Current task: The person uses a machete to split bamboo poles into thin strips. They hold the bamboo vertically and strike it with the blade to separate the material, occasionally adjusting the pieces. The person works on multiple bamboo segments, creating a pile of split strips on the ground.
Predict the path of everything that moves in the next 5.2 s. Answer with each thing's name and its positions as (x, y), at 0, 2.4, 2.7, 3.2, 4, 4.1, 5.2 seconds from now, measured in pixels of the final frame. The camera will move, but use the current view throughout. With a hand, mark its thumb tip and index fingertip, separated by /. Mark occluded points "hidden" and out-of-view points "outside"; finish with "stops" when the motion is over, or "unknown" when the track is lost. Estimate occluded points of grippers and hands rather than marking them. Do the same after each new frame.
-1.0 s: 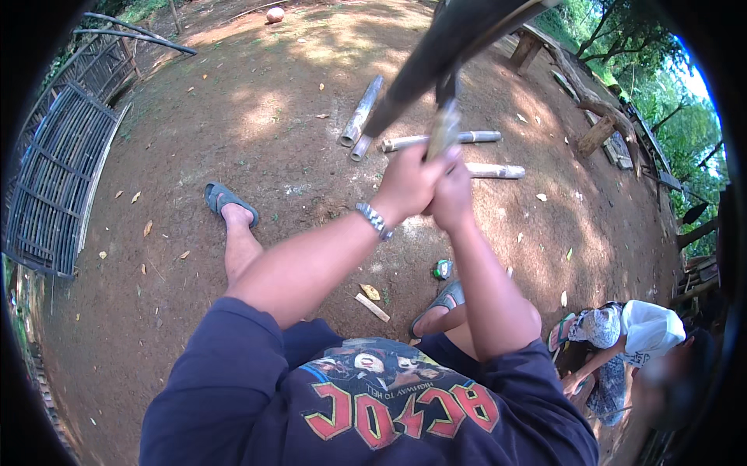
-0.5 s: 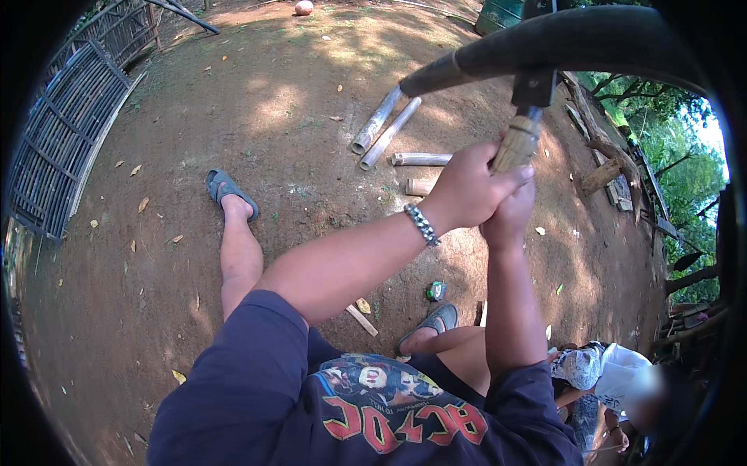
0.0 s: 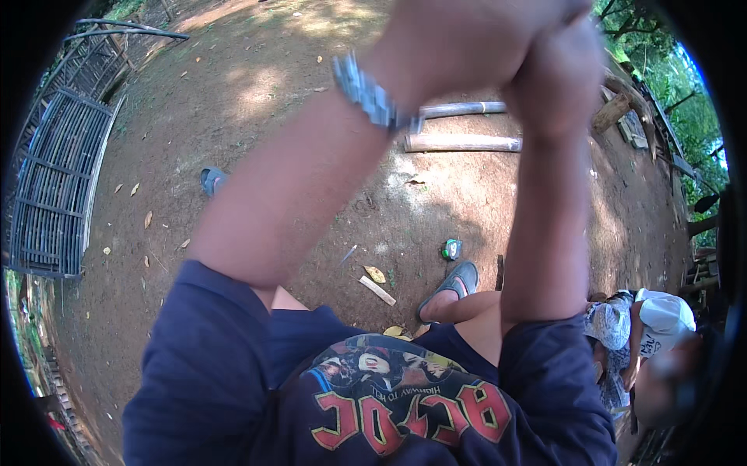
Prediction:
dark bamboo pole: hidden (415, 97) (423, 104) (424, 110) (427, 115) (424, 99) (424, 105)
left hand: (554, 50)/(524, 41) (411, 188)/(413, 196) (413, 200)/(405, 197) (422, 238)/(402, 206) (423, 235)/(407, 212) (423, 235)/(405, 208) (422, 229)/(405, 203)
right hand: (502, 40)/(495, 8) (394, 198)/(395, 193) (396, 201)/(397, 195) (396, 196)/(400, 195) (401, 197)/(403, 197) (400, 195)/(400, 194) (401, 190)/(403, 189)

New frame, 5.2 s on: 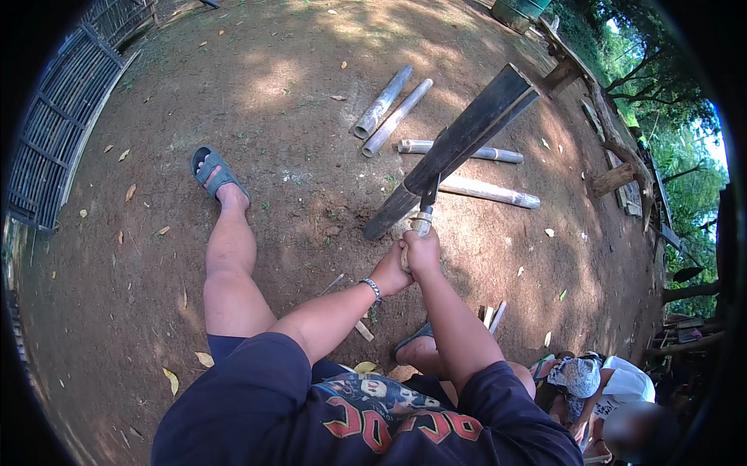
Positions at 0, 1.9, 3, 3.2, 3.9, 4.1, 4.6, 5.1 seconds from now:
machete with wooden handle: (430, 193) hidden (437, 203) (444, 201) (442, 237) (451, 248) (450, 238) (401, 221)
dark bamboo pole: (452, 149) hidden (467, 159) (471, 160) (495, 209) (498, 226) (496, 214) (449, 148)
left hand: (420, 276)/(407, 245) (616, 198)/(606, 147) (423, 260)/(414, 243) (421, 270)/(413, 249) (418, 293)/(416, 271) (426, 297)/(425, 278) (421, 286)/(423, 253) (526, 139)/(497, 63)

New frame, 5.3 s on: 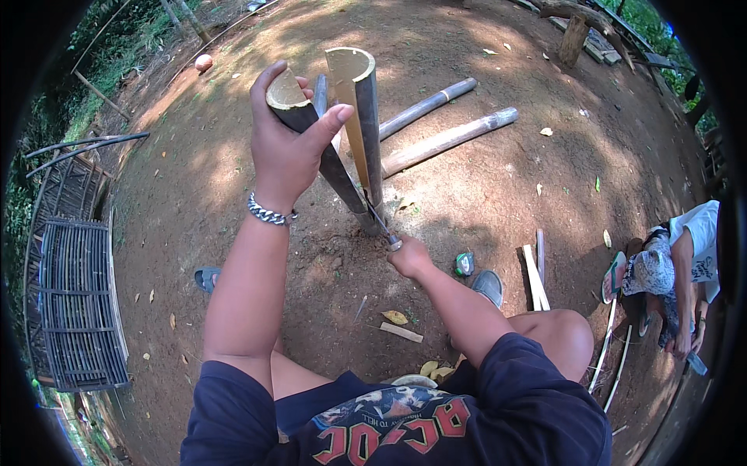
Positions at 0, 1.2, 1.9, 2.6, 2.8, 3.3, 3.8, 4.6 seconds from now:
machete with wooden handle: (382, 224) (409, 229) (390, 251) (383, 238) (375, 248) (390, 248) (332, 178) (255, 310)
dark bamboo pole: (331, 163) (322, 149) (275, 201) (209, 227) (198, 237) (229, 247) (227, 267) (274, 324)
split bamboo half: (362, 128) (464, 198) stops
left hand: (347, 113)/(285, 69) (334, 91)/(283, 58) (194, 161)/(186, 151) (57, 208)/(71, 184) (42, 228)/(58, 205) (140, 224)/(142, 196) (164, 252)/(169, 222) (244, 310)/(238, 309)
right hand: (389, 255)/(396, 242) (429, 253)/(432, 249) (385, 290)/(394, 283) (385, 279)/(390, 271) (382, 284)/(388, 278) (390, 281)/(394, 280) (352, 277)/(350, 243) (353, 403)/(336, 359)

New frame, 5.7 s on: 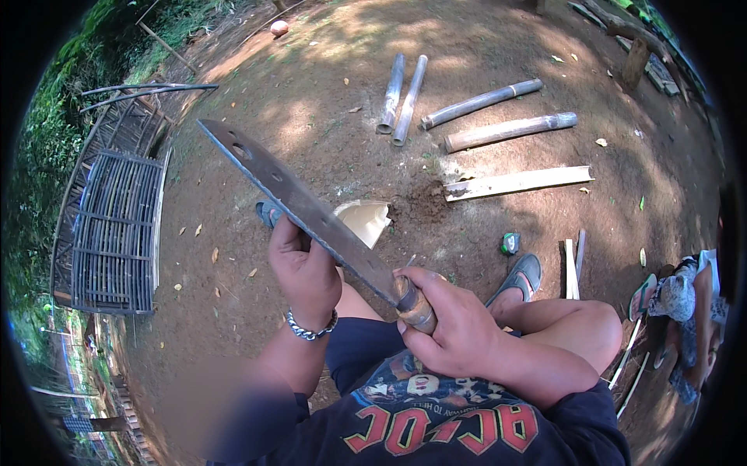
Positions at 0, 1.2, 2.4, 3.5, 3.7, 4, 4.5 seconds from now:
machete with wooden handle: (327, 231) (335, 191) (351, 173) (437, 159) (416, 160) (369, 158) (400, 202)
dark bamboo pole: (362, 221) (353, 197) (342, 176) (426, 176) (415, 174) (377, 149) (386, 153)
left hand: (323, 223)/(320, 212) (295, 198)/(299, 185) (384, 51)/outside (402, 165)/(431, 135) (390, 183)/(405, 159) (352, 171)/(356, 148) (379, 171)/(375, 142)
right hand: (406, 326)/(402, 271) (401, 291)/(403, 239) (402, 257)/(403, 216) (454, 261)/(469, 221) (435, 258)/(448, 225) (404, 240)/(412, 221) (408, 238)/(415, 222)

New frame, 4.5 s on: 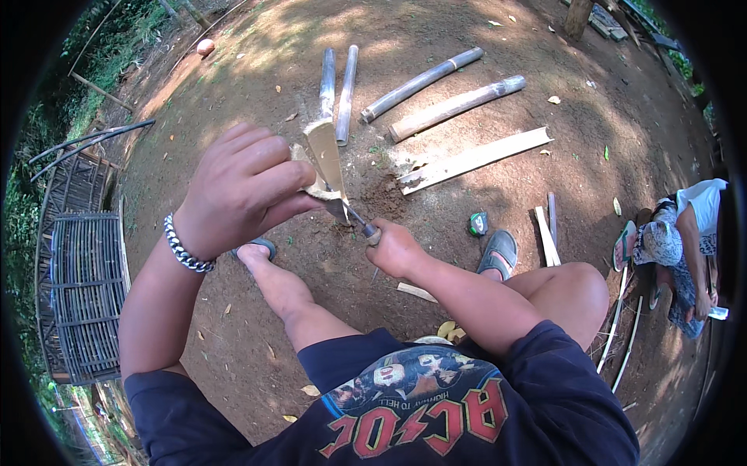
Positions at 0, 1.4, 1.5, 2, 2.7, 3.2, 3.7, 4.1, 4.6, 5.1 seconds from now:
machete with wooden handle: (353, 214) (374, 176) (365, 171) (372, 180) (334, 196) (308, 108) (305, 90) (306, 171) (324, 171) (365, 177)
dark bamboo pole: (323, 172) (362, 150) (338, 150) (358, 152) (305, 141) (267, 80) (271, 59) (271, 145) (296, 138) (351, 129)
left hand: (313, 210)/(300, 180) (323, 143)/(317, 141) (322, 140)/(317, 139) (319, 134)/(313, 74) (297, 108)/(258, 71) (74, 236)/(88, 189) (115, 224)/(115, 193) (202, 133)/(172, 135) (225, 92)/(212, 77) (314, 162)/(319, 144)
right hand: (369, 251)/(373, 231) (394, 207)/(396, 185) (393, 206)/(394, 184) (389, 227)/(392, 210) (342, 247)/(351, 206) (339, 205)/(342, 181) (341, 157)/(346, 148) (323, 209)/(330, 203) (339, 213)/(343, 207) (390, 215)/(390, 207)

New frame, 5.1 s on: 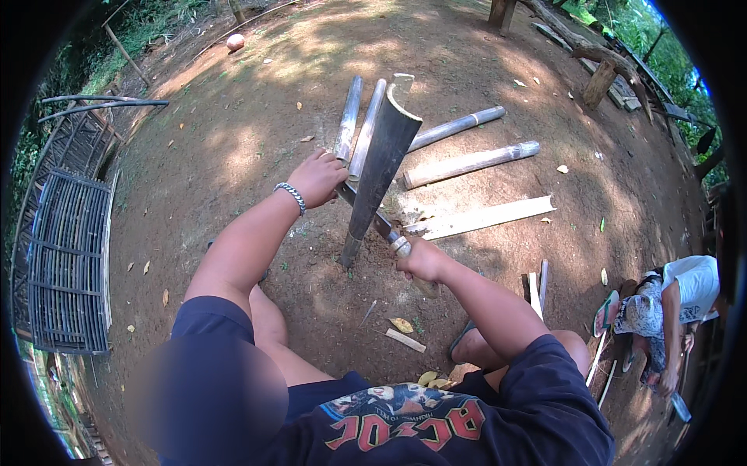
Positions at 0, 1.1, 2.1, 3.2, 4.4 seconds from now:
machete with wooden handle: (381, 224) (365, 140) (366, 165) (355, 222) (392, 233)
dark bamboo pole: (377, 172) (348, 92) (370, 100) (325, 164) (376, 187)
left hand: (333, 197)/(341, 180) (264, 192)/(229, 173) (273, 283)/(264, 266) (318, 126)/(293, 97) (365, 143)/(356, 127)
right hand: (399, 266)/(399, 257) (388, 204)/(386, 180) (374, 210)/(381, 210) (364, 260)/(369, 246) (400, 277)/(407, 263)

